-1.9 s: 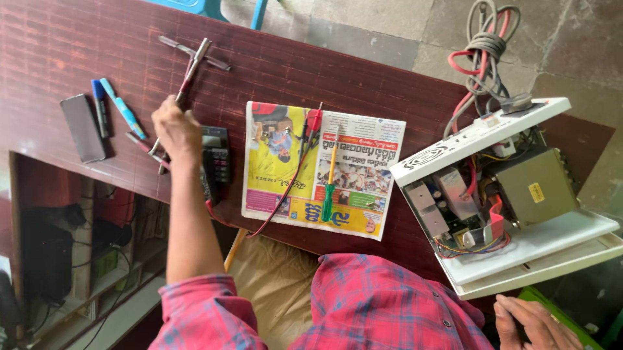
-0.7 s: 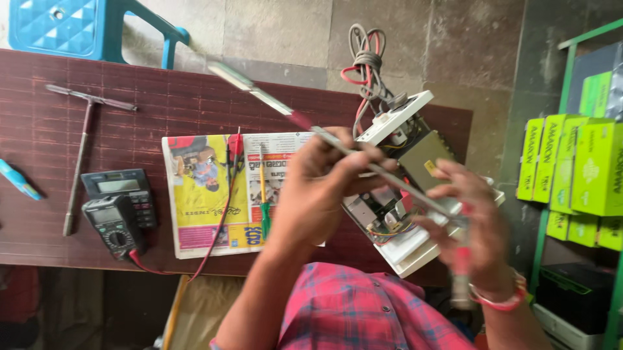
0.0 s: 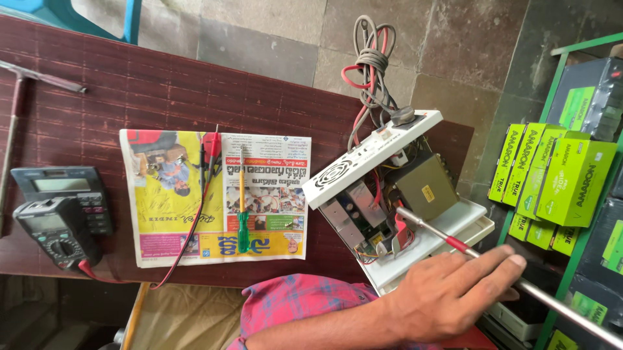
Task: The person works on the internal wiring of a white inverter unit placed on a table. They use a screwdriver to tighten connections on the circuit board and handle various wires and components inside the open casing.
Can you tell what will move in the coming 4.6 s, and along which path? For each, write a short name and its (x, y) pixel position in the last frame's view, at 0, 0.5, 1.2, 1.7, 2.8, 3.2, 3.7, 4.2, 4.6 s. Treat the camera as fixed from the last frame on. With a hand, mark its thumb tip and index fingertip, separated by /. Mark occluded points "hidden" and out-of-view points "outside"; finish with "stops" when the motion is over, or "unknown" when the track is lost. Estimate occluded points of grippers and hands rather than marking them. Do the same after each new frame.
smaller chrome T-handle socket wrench with red bands: (506, 275) (471, 242) (457, 226) (452, 227) (436, 219) (450, 224) (452, 219) (446, 222) (446, 222)
left hand: (505, 299)/(511, 263) (450, 230)/(459, 202) (417, 224)/(439, 192) (417, 214)/(431, 190) (444, 224)/(446, 214) (451, 225)/(450, 215) (455, 230)/(452, 218) (451, 229)/(454, 211) (451, 224)/(453, 216)
right hand: (523, 297)/(540, 274) (553, 306)/(552, 285) (516, 273)/(513, 256) (522, 270)/(495, 240) (494, 239)/(527, 200) (564, 255)/(541, 232) (566, 259)/(574, 231) (547, 268)/(497, 238) (524, 259)/(511, 210)

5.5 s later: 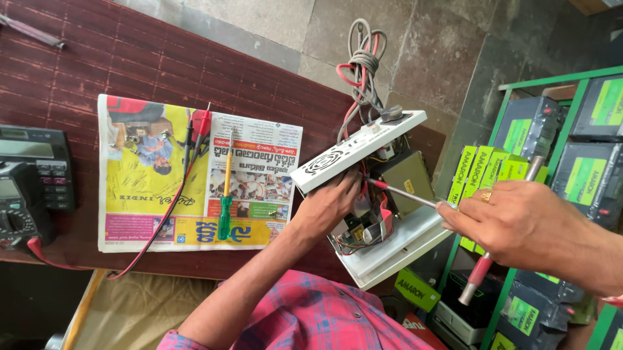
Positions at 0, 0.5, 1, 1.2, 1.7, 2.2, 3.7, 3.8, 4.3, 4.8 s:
smaller chrome T-handle socket wrench with red bands: (433, 205) (427, 210) (418, 207) (420, 206) (455, 202) (210, 136) (204, 149) stops
left hand: (343, 199)/(355, 175) (347, 193)/(355, 174) (349, 193)/(357, 171) (350, 196)/(357, 174) (359, 234)/(357, 217) (205, 176)/(201, 173) (327, 222)/(323, 208) (330, 221)/(326, 207) (169, 181)/(155, 176) (136, 151)/(118, 142)
right hand: (477, 230)/(444, 205) (437, 238)/(431, 212) (435, 236)/(434, 212) (443, 240)/(435, 210) (500, 188)/(497, 181) (421, 258)/(430, 235) (361, 188)/(359, 182) (361, 187)/(359, 182) (363, 183)/(357, 177) (360, 183)/(355, 174)

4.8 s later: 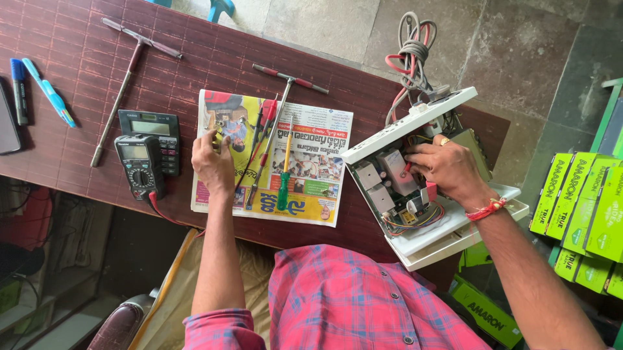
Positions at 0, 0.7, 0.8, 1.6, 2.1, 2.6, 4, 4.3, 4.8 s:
left hand: (226, 137)/(215, 130) (253, 151)/(251, 146) (290, 167)/(288, 162) (406, 182)/(409, 175) (405, 182)/(409, 176) (402, 182)/(408, 175) (405, 190)/(408, 174) (410, 186)/(410, 176) (409, 184)/(408, 174)
right hand: (414, 170)/(409, 161) (416, 171)/(411, 162) (416, 171)/(412, 162) (418, 170)/(415, 164) (424, 166)/(422, 165) (423, 166)/(420, 165) (420, 172)/(418, 165) (419, 181)/(417, 174) (417, 179)/(415, 172)

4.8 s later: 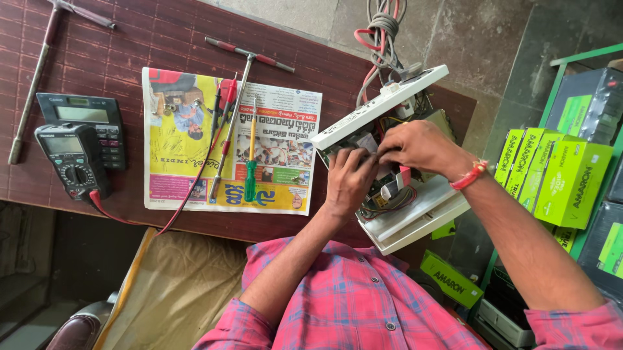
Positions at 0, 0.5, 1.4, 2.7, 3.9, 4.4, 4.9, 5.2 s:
left hand: (376, 165)/(376, 155) (376, 165)/(371, 155) (373, 166)/(374, 155) (371, 160)/(381, 150) (364, 161)/(368, 156) (371, 163)/(367, 156) (362, 174)/(374, 158) (372, 167)/(373, 151)
right hand: (385, 160)/(382, 152) (382, 158)/(380, 153) (438, 183)/(442, 178) (415, 216)/(417, 211) (395, 214)/(398, 207) (392, 213)/(395, 206) (404, 214)/(407, 209) (416, 197)/(420, 192)

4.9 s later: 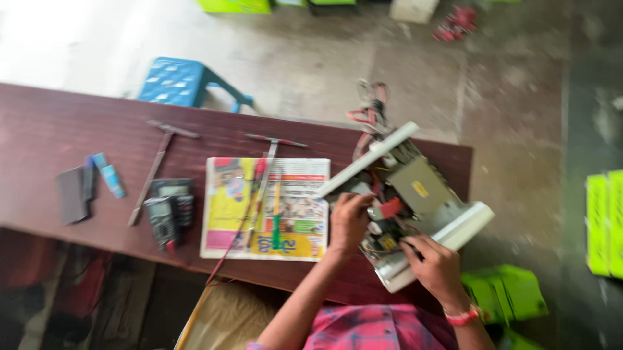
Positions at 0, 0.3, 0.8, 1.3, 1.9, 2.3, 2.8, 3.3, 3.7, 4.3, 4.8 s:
larger T-handle socket wrench with worn maroon handle: (153, 173) (153, 173) (153, 173) (153, 173) (153, 173) (153, 173) (153, 173) (149, 145) (156, 158) (381, 189) (428, 189)
left hand: (365, 211)/(370, 195) (371, 203)/(368, 189) (370, 204)/(368, 188) (373, 203)/(368, 187) (370, 203)/(367, 184) (362, 198)/(364, 185) (278, 200)/(281, 191) (126, 170)/(122, 163) (142, 185)/(140, 183) (304, 206)/(315, 200) (391, 204)/(400, 194)
right hand: (404, 244)/(406, 239) (409, 226)/(413, 221) (417, 200)/(427, 184) (418, 198)/(426, 183) (418, 198)/(426, 183) (412, 200)/(419, 183) (416, 215)/(421, 204) (472, 246)/(475, 240) (476, 268)/(485, 263) (361, 234)/(375, 205) (410, 192)/(408, 185)

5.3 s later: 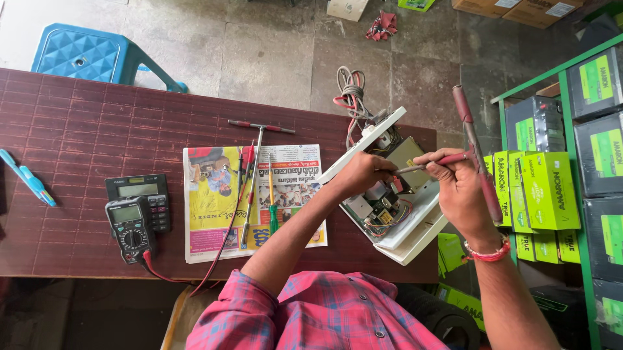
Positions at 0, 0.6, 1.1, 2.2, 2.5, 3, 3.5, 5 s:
left hand: (391, 179)/(397, 169) (387, 180)/(400, 173) (386, 178)/(399, 170) (406, 182)/(413, 171) (406, 175)/(413, 171) (410, 181)/(416, 170) (413, 182)/(415, 175) (370, 178)/(362, 181)
right hand: (430, 166)/(429, 161) (426, 166)/(427, 165) (432, 172)/(428, 160) (416, 167)/(429, 157) (438, 169)/(433, 156) (419, 174)/(444, 153) (432, 170)/(430, 167) (470, 156)/(436, 145)

